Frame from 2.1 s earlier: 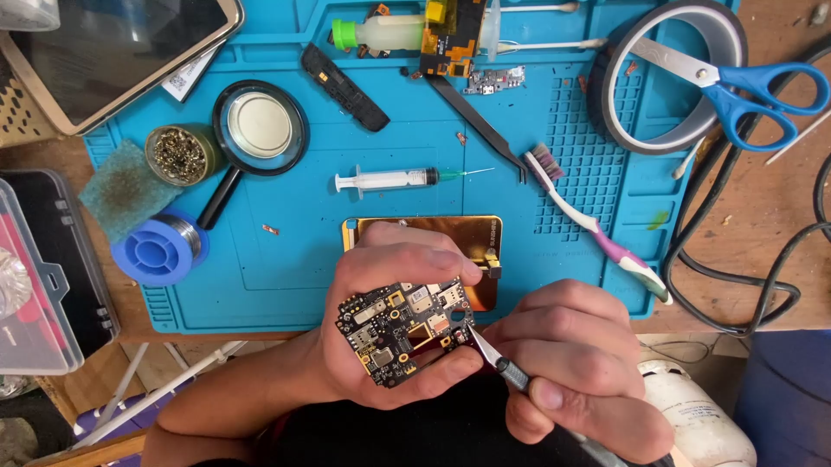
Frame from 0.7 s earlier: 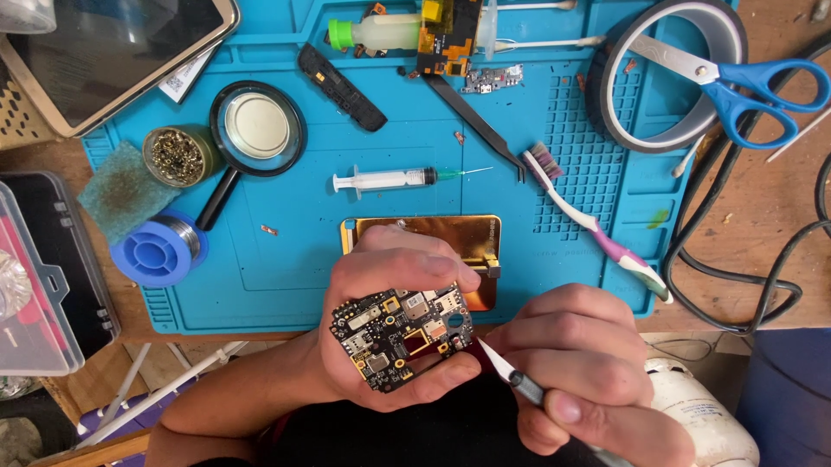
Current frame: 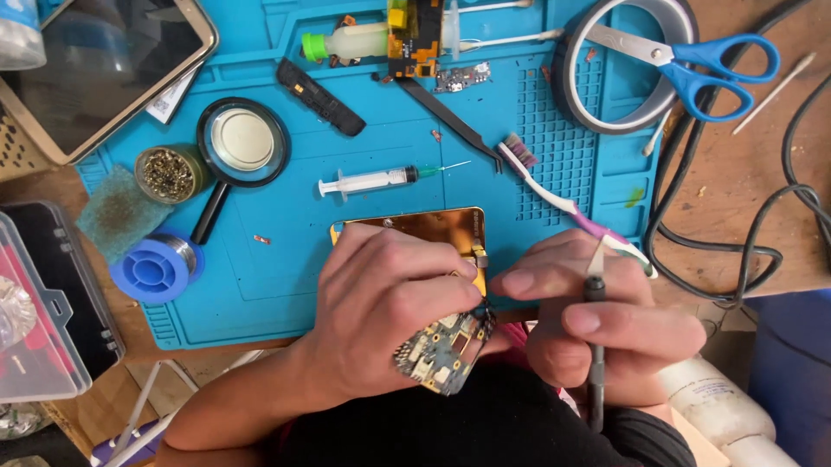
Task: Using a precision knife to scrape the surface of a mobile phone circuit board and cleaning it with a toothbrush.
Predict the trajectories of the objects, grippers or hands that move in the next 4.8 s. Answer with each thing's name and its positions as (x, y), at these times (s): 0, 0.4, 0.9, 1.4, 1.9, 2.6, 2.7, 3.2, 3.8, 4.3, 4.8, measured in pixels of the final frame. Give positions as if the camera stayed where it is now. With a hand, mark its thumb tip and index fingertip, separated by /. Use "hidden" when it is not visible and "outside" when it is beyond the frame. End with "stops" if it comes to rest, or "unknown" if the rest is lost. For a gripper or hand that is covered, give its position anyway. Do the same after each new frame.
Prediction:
black phone circuit board: (445, 348) (517, 303) (517, 272) (543, 262) (553, 247) (548, 246) stops
precision knife with gray handle: (596, 331) (649, 333) (636, 338) (633, 315) (645, 327) (604, 325) (602, 324) (599, 326) (586, 329) stops
left hand: (504, 330)/(476, 289) (550, 266)/(557, 256) (506, 290)/(548, 220) (561, 286)/(548, 228) (569, 268)/(549, 224) (570, 272)/(543, 226) (570, 272)/(543, 226) (569, 272)/(544, 226) (569, 273)/(539, 227) (564, 271)/(538, 228) (562, 269)/(538, 226)
right hand: (573, 357)/(593, 325) (601, 316)/(653, 313) (604, 320)/(648, 326) (606, 293)/(647, 298) (615, 308)/(644, 301) (572, 301)/(592, 298) (571, 301)/(590, 297) (567, 297)/(584, 295) (555, 310)/(567, 298) stops

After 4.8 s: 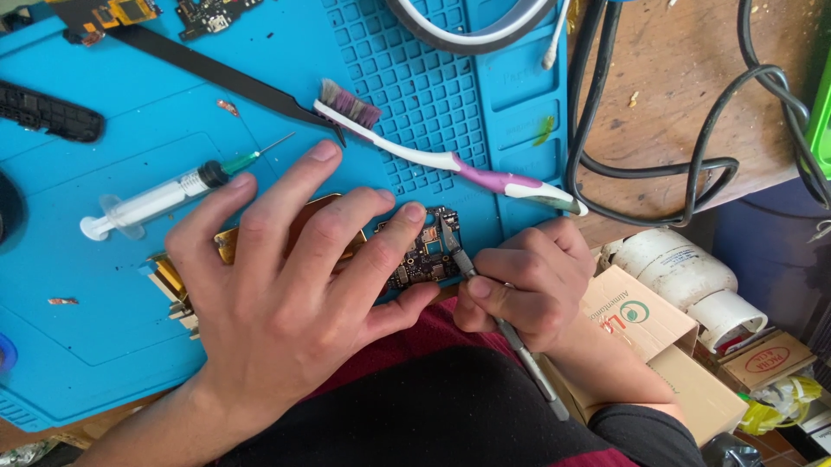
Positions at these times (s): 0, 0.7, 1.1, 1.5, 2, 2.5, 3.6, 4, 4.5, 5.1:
left hand: (447, 274)/(409, 215) (446, 274)/(408, 214) (446, 275)/(408, 216) (446, 271)/(405, 218) (443, 268)/(405, 215) (440, 267)/(405, 216) (439, 261)/(404, 221) (437, 258)/(404, 221) (441, 276)/(404, 218) (441, 270)/(404, 217)
right hand: (462, 299)/(474, 285) (463, 299)/(475, 287) (460, 307)/(475, 285) (461, 301)/(475, 286) (460, 303)/(473, 283) (460, 303)/(474, 285) (461, 304)/(471, 282) (470, 296)/(491, 292) (465, 295)/(485, 285) (461, 298)/(476, 289)

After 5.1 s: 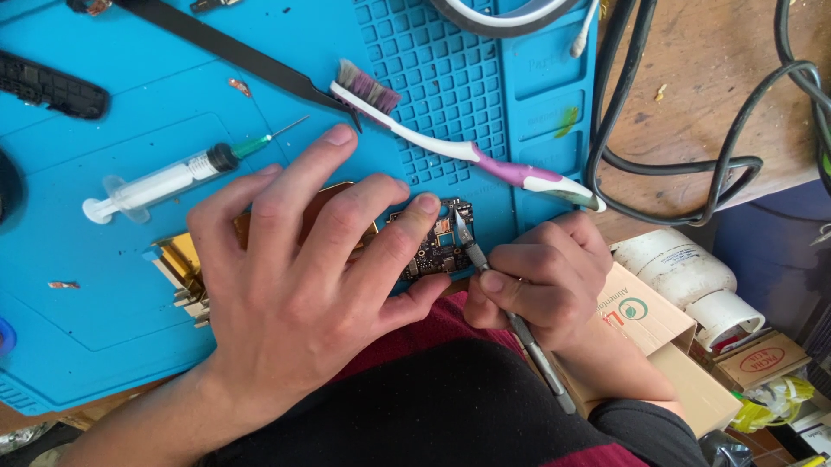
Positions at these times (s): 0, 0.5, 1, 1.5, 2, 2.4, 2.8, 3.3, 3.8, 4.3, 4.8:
precision knife with gray handle: (512, 314) (514, 315) (513, 315) (513, 315) (511, 313) (514, 314) (510, 313) (513, 313) (510, 313) (526, 319) (508, 294)
left hand: (460, 264)/(422, 207) (459, 268)/(422, 208) (455, 267)/(420, 207) (456, 271)/(421, 208) (454, 256)/(419, 209) (456, 262)/(420, 208) (456, 268)/(421, 208) (459, 266)/(421, 209) (457, 269)/(422, 206) (453, 252)/(420, 210) (445, 247)/(418, 209)
right hand: (474, 292)/(490, 283) (476, 288)/(496, 282) (475, 291)/(497, 283) (474, 290)/(493, 283) (475, 295)/(491, 282) (477, 288)/(495, 282) (473, 286)/(490, 279) (476, 291)/(492, 280) (474, 287)/(489, 280) (495, 291)/(517, 290) (478, 281)/(466, 258)

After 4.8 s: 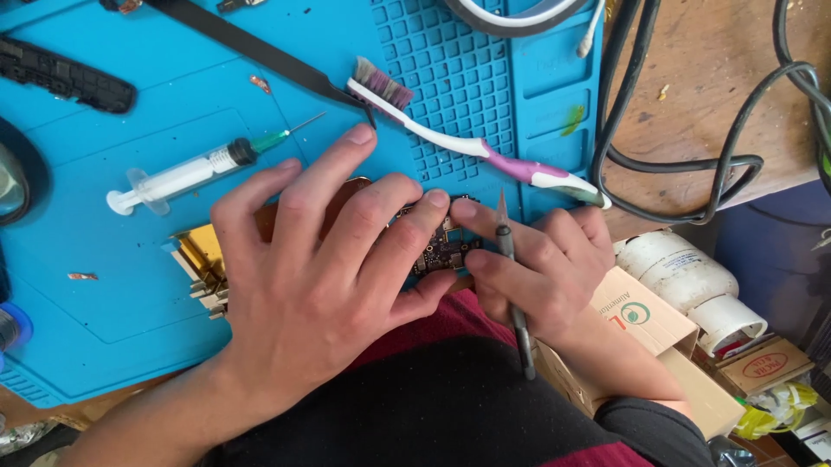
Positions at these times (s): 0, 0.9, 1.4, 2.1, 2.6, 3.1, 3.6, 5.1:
precision knife with gray handle: (514, 288) (679, 282) (686, 312) (723, 290) (676, 219) (545, 319) (527, 310) (534, 312)
purple and white toothbrush: (482, 149) (572, 226) (570, 251) (614, 217) (547, 145) (518, 159) stops
left hand: (455, 239)/(429, 203) (457, 255)/(428, 205) (458, 250)/(422, 205) (454, 248)/(422, 205) (453, 248)/(430, 204) (454, 247)/(433, 204) (457, 266)/(428, 200) (460, 257)/(429, 203)
right hand: (485, 275)/(473, 254) (616, 249)/(649, 285) (603, 264)/(666, 314) (645, 250)/(684, 280) (590, 182)/(617, 196) (522, 295)/(566, 295) (489, 271)/(519, 271) (509, 285)/(542, 281)

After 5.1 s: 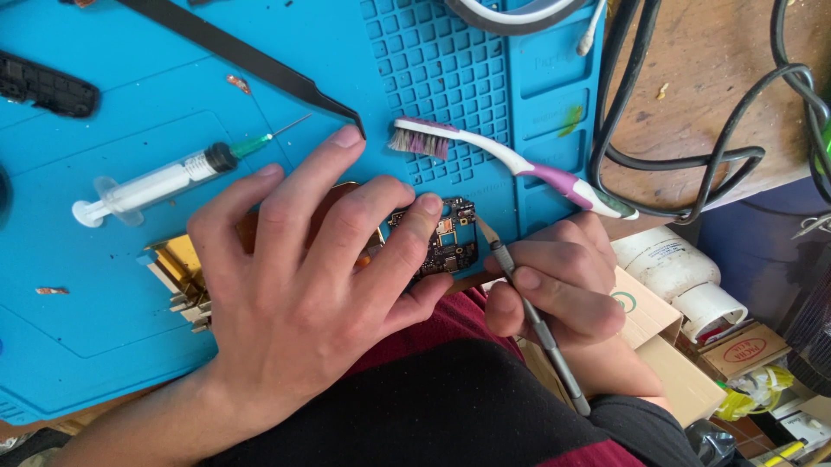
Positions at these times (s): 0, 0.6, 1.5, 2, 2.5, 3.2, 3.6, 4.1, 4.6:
black phone circuit board: (434, 237) (482, 286) (477, 279) (429, 238) (418, 233) (416, 226) stops
precision knife with gray handle: (532, 317) (546, 340) (556, 352) (539, 327) (531, 326) (521, 317) stops
left hand: (458, 264)/(425, 207) (490, 315)/(477, 256) (490, 313)/(470, 250) (470, 269)/(421, 204) (455, 267)/(404, 208) (456, 264)/(406, 198) (454, 256)/(406, 199) (451, 239)/(404, 203) (453, 245)/(404, 204)
right hand: (507, 289)/(541, 285) (529, 302)/(550, 301) (527, 309)/(551, 311) (497, 276)/(519, 268) (481, 264)/(509, 262) (472, 257)/(491, 253) (468, 254)/(483, 253) (466, 251)/(477, 254) (470, 258)/(493, 255)

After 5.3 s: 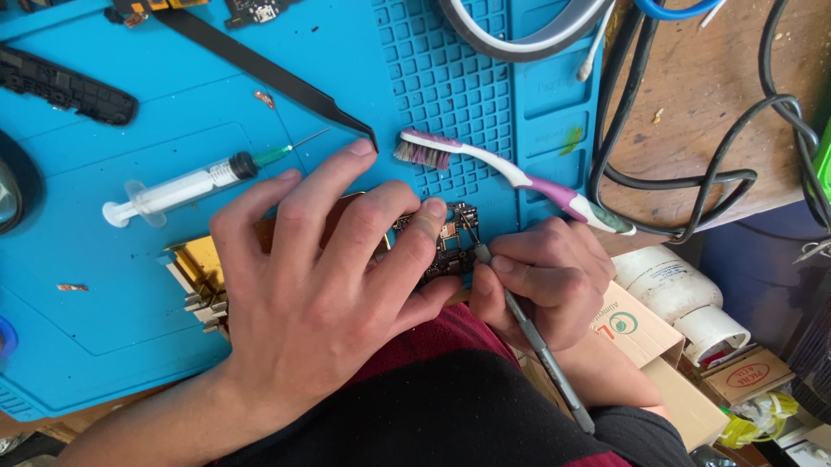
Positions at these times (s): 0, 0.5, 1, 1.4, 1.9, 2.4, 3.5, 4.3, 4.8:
black phone circuit board: (439, 240) (438, 240) (437, 240) (436, 241) (436, 241) (440, 241) (453, 231) stops
precision knife with gray handle: (527, 327) (525, 327) (527, 328) (527, 328) (539, 331) (532, 309) (573, 298) (587, 300) (583, 300)
left hand: (470, 253)/(427, 217) (464, 245)/(427, 218) (467, 251)/(426, 218) (469, 253)/(428, 217) (466, 248)/(421, 225) (470, 267)/(436, 207) (444, 243)/(462, 199) (476, 245)/(476, 194) (482, 251)/(476, 194)
right hand: (482, 268)/(505, 267) (480, 267)/(500, 267) (483, 266)/(505, 266) (481, 270)/(503, 268) (497, 281)/(520, 277) (501, 274)/(546, 272) (520, 263)/(541, 257) (527, 262)/(553, 255) (522, 262)/(542, 250)

